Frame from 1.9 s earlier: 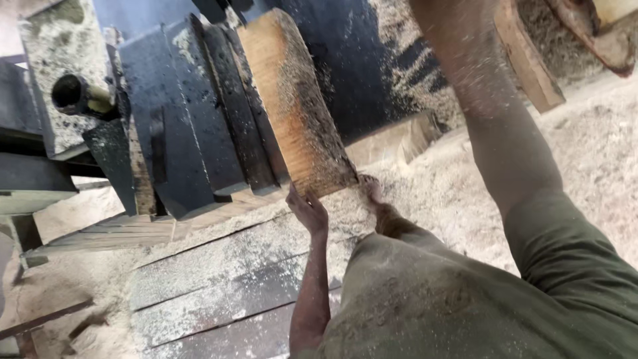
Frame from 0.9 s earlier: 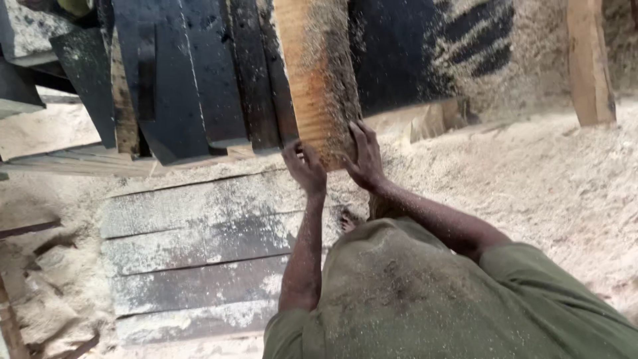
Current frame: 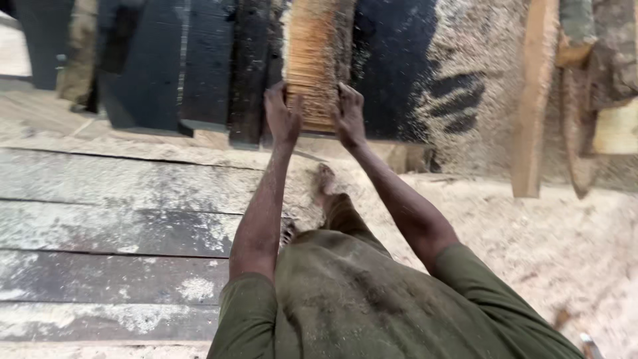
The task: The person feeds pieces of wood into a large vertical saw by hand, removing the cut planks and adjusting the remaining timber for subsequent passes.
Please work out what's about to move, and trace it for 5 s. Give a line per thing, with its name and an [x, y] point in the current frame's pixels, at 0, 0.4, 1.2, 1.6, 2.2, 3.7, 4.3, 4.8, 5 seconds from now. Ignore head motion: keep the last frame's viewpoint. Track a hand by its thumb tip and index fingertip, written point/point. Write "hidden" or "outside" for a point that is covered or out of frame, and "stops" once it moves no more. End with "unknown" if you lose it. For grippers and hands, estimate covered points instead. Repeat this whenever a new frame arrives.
thick bark-edged timber slab: [317, 55] [319, 70] [323, 33] [324, 13] hidden [429, 52] [438, 38] [366, 128] [343, 160]
left hand: [302, 91]/[285, 80] [294, 124]/[288, 100] [256, 70]/[232, 50] [237, 90]/[207, 72] [231, 92]/[203, 76] [229, 81]/[200, 60] [260, 88]/[230, 67] [339, 200]/[327, 179] [313, 230]/[303, 208]
right hand: [330, 97]/[338, 75] [349, 89]/[347, 82] [361, 28]/[360, 25] [360, 6]/outside [361, 111]/[362, 87] [400, 90]/[449, 61] [401, 90]/[457, 48] [345, 169]/[381, 139] [331, 177]/[366, 146]

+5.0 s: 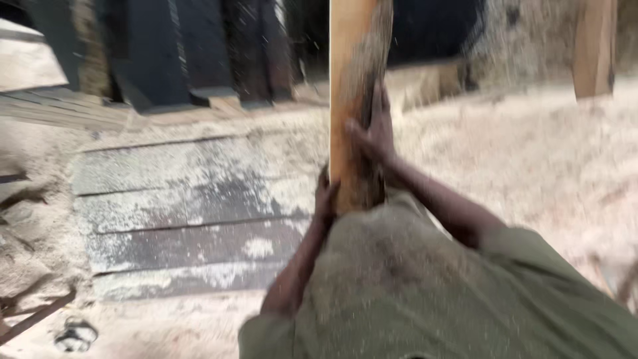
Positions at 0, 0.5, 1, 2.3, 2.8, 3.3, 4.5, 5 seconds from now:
thick bark-edged timber slab: [359, 100] [318, 44] [316, 40] outside outside hidden [356, 98] [315, 76]
left hand: [340, 178]/[329, 158] [299, 111]/[294, 111] [297, 106]/[297, 103] [234, 46]/[211, 41] [235, 56]/[212, 47] [234, 60]/[211, 51] [349, 165]/[336, 148] [312, 133]/[298, 126]
right hand: [348, 121]/[381, 78] [295, 43]/outside [328, 98]/[340, 65] [350, 29]/[342, 7] outside [375, 10]/outside [350, 138]/[383, 93] [281, 68]/[317, 15]

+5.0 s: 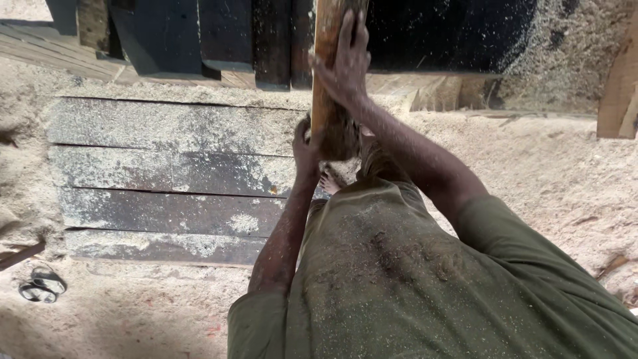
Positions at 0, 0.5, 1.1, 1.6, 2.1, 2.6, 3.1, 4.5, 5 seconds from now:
thick bark-edged timber slab: [337, 65] [335, 53] outside outside outside outside [453, 4] [335, 49] [337, 21]
left hand: [324, 124]/[308, 114] [331, 83]/[311, 61] [326, 85]/[321, 56] [290, 12]/outside [256, 20]/[222, 5] [250, 21]/[220, 19] [252, 23]/[221, 19] [331, 66]/[312, 51] [326, 92]/[324, 65]
right hand: [303, 50]/outside [326, 31]/outside [351, 45]/[357, 14] outside outside [398, 52]/[405, 14] outside unknown

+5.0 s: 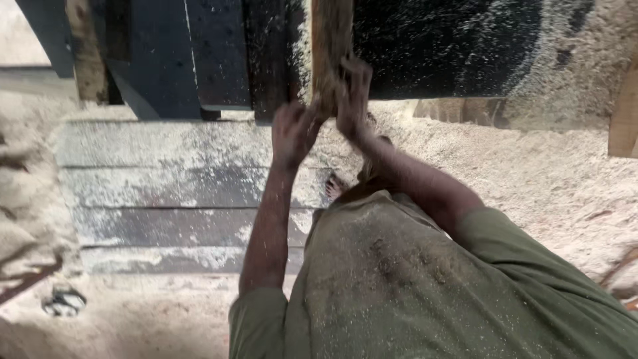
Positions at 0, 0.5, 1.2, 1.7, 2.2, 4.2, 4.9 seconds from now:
left hand: [326, 118]/[322, 94] [299, 43]/[265, 0] [266, 47]/[232, 26] [264, 56]/[232, 34] [262, 54]/[231, 32] [358, 103]/[337, 72] [368, 226]/[368, 189]

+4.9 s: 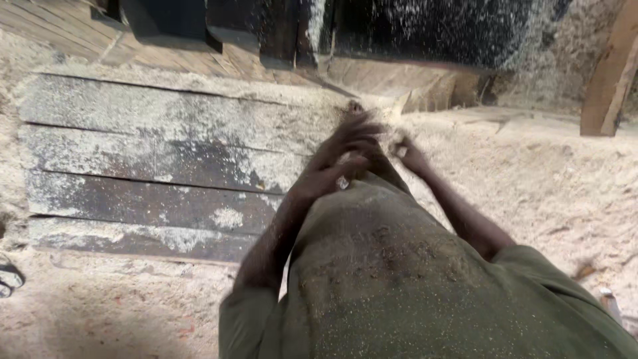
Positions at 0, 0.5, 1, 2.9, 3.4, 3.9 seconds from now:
long narrow wavy wooden plank: [611, 70] [611, 70] [611, 70] [611, 70] [611, 70] [586, 113]
left hand: [357, 171]/[360, 135] [444, 323]/[507, 284] [366, 136]/[353, 117] [326, 69]/[332, 40] [338, 64]/[330, 20] [305, 204]/[291, 192]

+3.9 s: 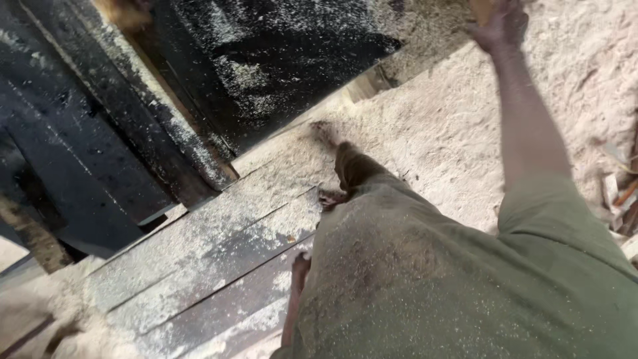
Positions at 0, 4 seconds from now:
left hand: [322, 243]/[307, 239] [309, 208]/[299, 209]

